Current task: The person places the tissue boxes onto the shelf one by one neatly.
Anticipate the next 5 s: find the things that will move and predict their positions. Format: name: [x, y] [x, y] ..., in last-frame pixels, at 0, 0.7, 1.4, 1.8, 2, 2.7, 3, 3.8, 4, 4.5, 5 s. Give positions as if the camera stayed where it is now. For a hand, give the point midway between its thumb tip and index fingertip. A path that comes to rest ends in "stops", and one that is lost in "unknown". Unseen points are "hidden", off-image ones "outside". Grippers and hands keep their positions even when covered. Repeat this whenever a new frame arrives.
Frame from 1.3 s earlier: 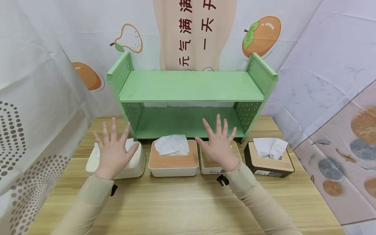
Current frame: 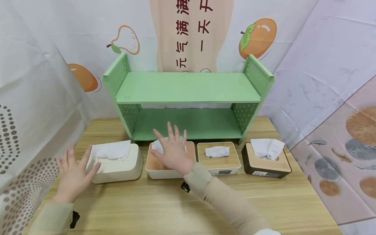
cream tissue box: [113, 163] [113, 163] [112, 163] [113, 162] [113, 162] [112, 160] [108, 155] [112, 143] [115, 139] [122, 123] [142, 97]
left hand: [90, 155] [94, 161] [94, 163] [95, 163] [95, 163] [94, 163] [91, 163] [93, 153] [96, 148] [101, 134] [120, 105]

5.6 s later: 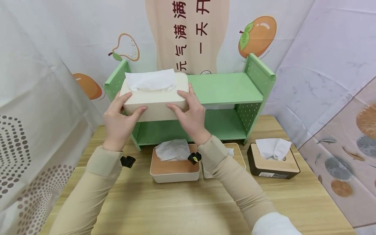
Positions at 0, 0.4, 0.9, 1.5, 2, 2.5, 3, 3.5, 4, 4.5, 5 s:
cream tissue box: [154, 97] [155, 92] [155, 88] [154, 85] [155, 82] [154, 80] stops
left hand: [135, 100] [137, 93] [137, 86] [136, 81] [136, 77] [136, 74] [136, 74] [135, 68] [132, 78] [145, 112] [149, 131]
right hand: [170, 98] [171, 91] [169, 84] [168, 80] [166, 75] [166, 72] [167, 72] [171, 68] [173, 83] [179, 116] [183, 136]

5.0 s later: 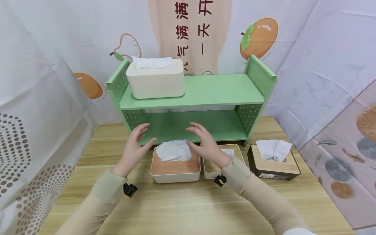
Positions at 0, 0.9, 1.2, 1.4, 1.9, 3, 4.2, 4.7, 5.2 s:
white tissue box with orange wooden lid: [176, 163] [176, 163] [176, 163] [176, 162] [176, 162] [174, 158] [177, 151] [184, 143] [193, 134]
left hand: [150, 131] [149, 154] [152, 159] [155, 162] [157, 164] [156, 164] [157, 158] [162, 151] [171, 143]
right hand: [184, 137] [194, 154] [192, 159] [191, 164] [188, 168] [185, 165] [189, 155] [198, 150] [211, 141]

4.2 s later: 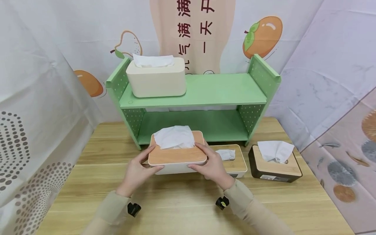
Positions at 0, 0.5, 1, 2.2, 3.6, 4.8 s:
white tissue box with orange wooden lid: [177, 151] [184, 144] [194, 134] [225, 105] [225, 84] [224, 79]
left hand: [157, 157] [162, 151] [171, 143] [199, 110] [201, 84] [208, 92]
right hand: [190, 156] [199, 151] [212, 142] [247, 111] [243, 80] [236, 94]

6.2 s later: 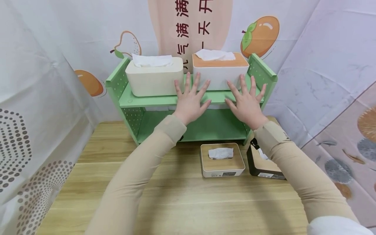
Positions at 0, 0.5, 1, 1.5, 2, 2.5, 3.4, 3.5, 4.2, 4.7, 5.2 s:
left hand: [210, 89] [205, 102] [201, 118] [200, 133] [200, 147] [208, 156] [212, 164] [211, 165] [208, 164] stops
right hand: [227, 89] [226, 103] [227, 122] [228, 139] [233, 147] [237, 153] [231, 164] stops

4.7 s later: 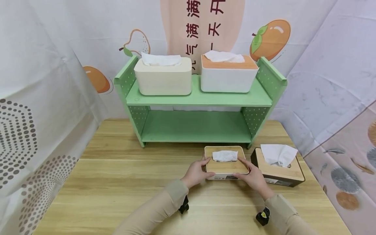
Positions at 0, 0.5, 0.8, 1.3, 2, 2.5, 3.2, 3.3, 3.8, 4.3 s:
small white tissue box with bamboo lid: [226, 163] [225, 162] [223, 162] [220, 159] [203, 152] [185, 143] [171, 141] [171, 141] [167, 136] [168, 133]
left hand: [212, 167] [212, 168] [210, 168] [206, 164] [187, 158] [169, 150] [157, 147] [156, 147] [153, 141] [153, 137]
right hand: [236, 167] [235, 169] [234, 169] [230, 165] [212, 158] [194, 149] [180, 145] [180, 145] [177, 140] [177, 135]

